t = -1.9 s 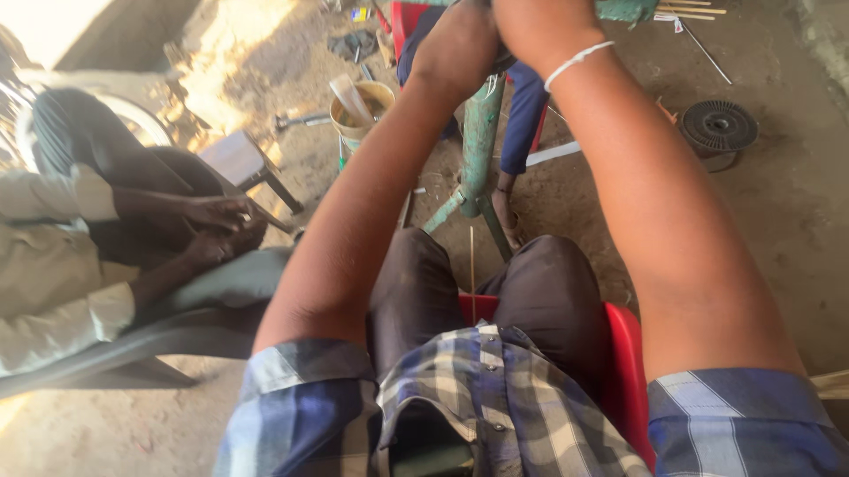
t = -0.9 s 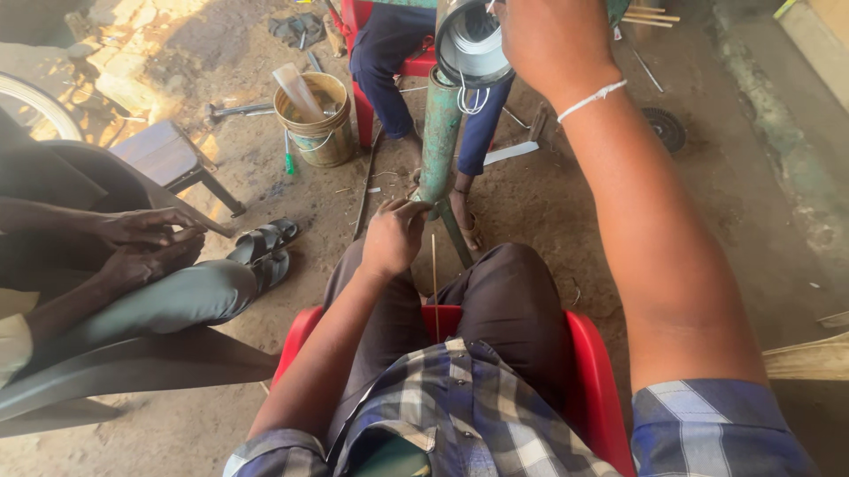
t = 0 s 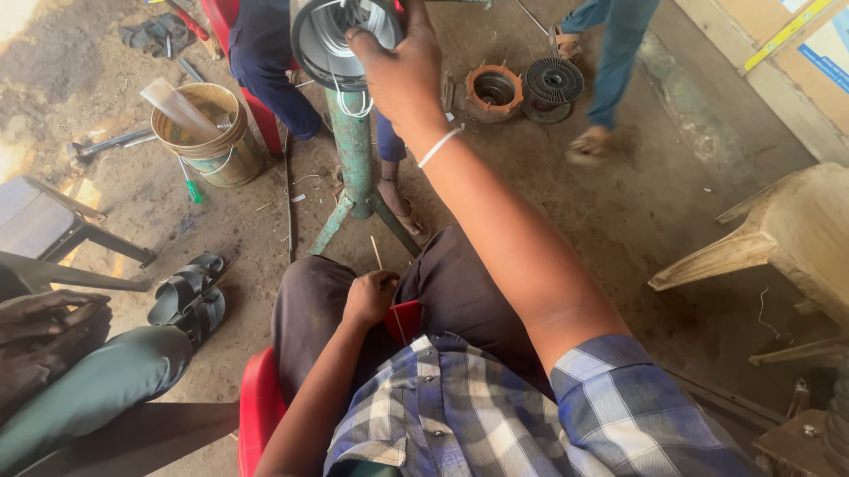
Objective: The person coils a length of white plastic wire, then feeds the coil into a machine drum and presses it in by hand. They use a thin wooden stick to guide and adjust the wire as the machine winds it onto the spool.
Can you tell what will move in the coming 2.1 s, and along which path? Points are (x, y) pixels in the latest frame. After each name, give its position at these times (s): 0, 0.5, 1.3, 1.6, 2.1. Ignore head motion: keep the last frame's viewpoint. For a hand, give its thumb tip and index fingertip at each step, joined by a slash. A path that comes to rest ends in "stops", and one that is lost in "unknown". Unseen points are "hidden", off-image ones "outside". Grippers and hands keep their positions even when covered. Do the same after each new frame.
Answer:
thin wooden stick: (389, 289) (389, 289) (389, 289) (381, 278) (399, 274)
left hand: (395, 280)/(396, 275) (391, 276)/(392, 270) (447, 345)/(442, 340) (409, 311)/(401, 315) (323, 209)/(322, 198)
right hand: (351, 34)/outside (415, 201)/(433, 166) (393, 226)/(389, 227) (365, 268)/(373, 262) (396, 256)/(391, 256)

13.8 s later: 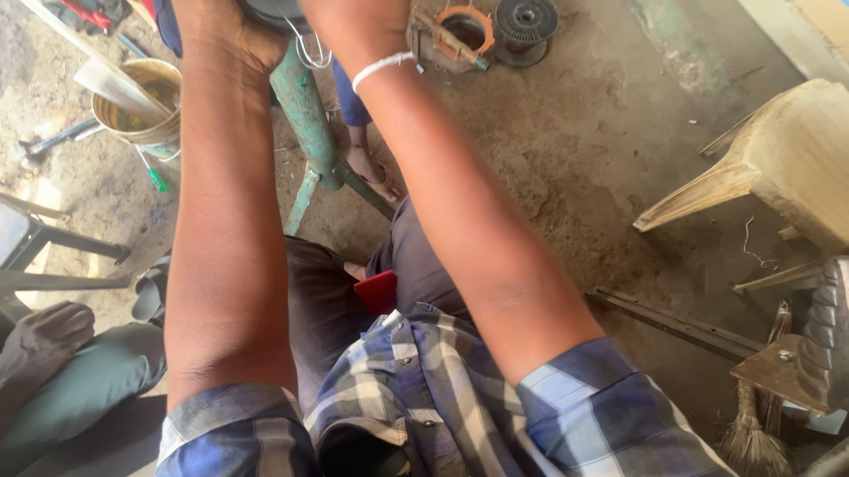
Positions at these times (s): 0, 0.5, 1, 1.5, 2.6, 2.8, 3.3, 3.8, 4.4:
thin wooden stick: hidden hidden hidden (430, 172) (437, 195) (431, 196) (429, 189) (435, 188) (439, 184)

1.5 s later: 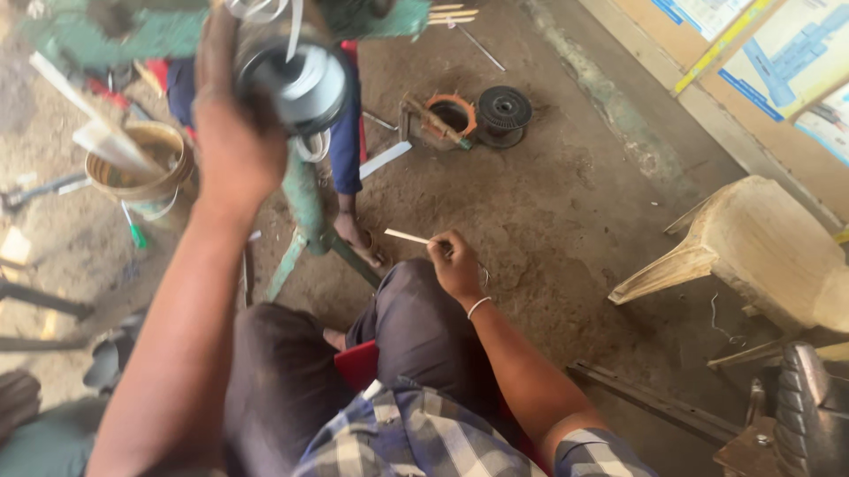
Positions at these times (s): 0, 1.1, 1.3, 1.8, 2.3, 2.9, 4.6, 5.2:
thin wooden stick: (417, 240) (422, 262) (417, 262) (415, 256) (421, 255) (425, 251) (420, 254) (417, 139)
rusty metal cylinder with black rim: (285, 60) (293, 27) (287, 29) (288, 60) (298, 49) (320, 44) hidden (283, 18)
coiled white plastic wire: (263, 9) (407, 14) (399, 19) (388, 28) (378, 36) (405, 29) hidden (382, 23)
left hand: (257, 90)/(226, 12) (324, 113)/(313, 77) (309, 98)/(294, 64) (280, 75)/(273, 59) (304, 77)/(287, 48) (338, 89)/(323, 68) (293, 106)/(289, 105) (335, 94)/(316, 65)
right hand: (432, 238)/(435, 240) (422, 245)/(421, 235) (414, 245)/(411, 234) (411, 238)/(408, 226) (417, 238)/(412, 227) (421, 235)/(416, 225) (419, 238)/(415, 228) (454, 160)/(460, 151)

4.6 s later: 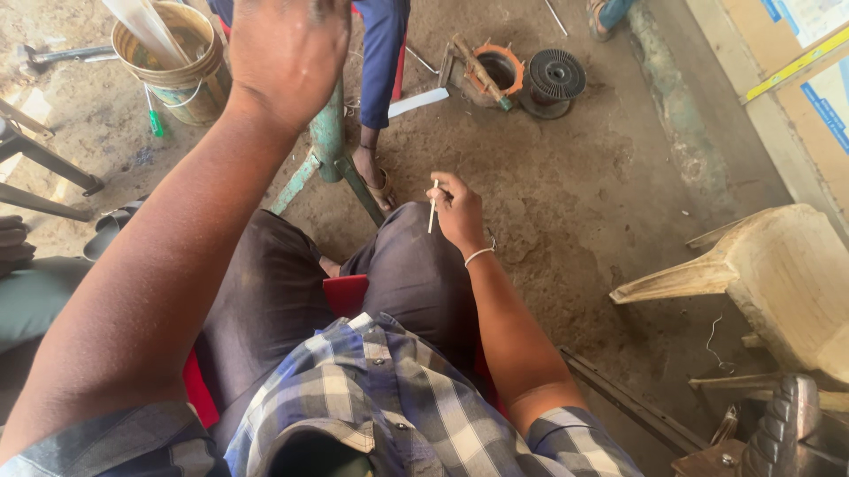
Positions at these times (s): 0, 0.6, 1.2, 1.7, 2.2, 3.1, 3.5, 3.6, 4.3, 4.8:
thin wooden stick: (432, 207) (456, 66) outside outside outside hidden hidden hidden hidden hidden
left hand: (331, 7)/(327, 5) (378, 2)/outside (392, 19)/outside (409, 28)/outside (413, 35)/outside (392, 3)/outside (393, 12)/outside (397, 9)/outside (396, 10)/outside outside
right hand: (435, 190)/(433, 179) (490, 99)/(499, 89) (429, 27)/outside (435, 15)/outside (443, 15)/outside (423, 32)/(428, 22) (431, 22)/(432, 29) (427, 17)/(432, 25) (439, 18)/(441, 15) (427, 15)/(422, 8)

